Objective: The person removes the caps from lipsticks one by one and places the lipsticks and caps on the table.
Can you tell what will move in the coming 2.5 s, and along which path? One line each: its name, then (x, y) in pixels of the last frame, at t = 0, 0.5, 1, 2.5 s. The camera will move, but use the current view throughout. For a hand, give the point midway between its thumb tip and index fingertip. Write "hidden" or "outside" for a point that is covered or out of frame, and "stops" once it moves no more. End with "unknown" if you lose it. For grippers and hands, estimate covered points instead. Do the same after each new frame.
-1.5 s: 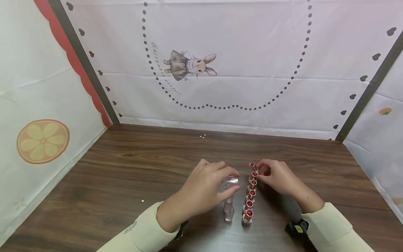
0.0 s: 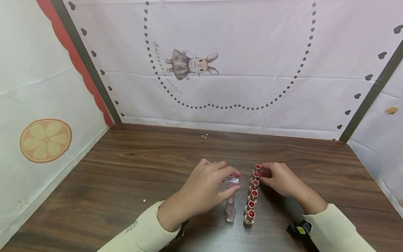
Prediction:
clear plastic lipstick cap: (232, 181) (229, 174) (230, 160) (236, 168)
left hand: (231, 181) (230, 176) (227, 160) (232, 164)

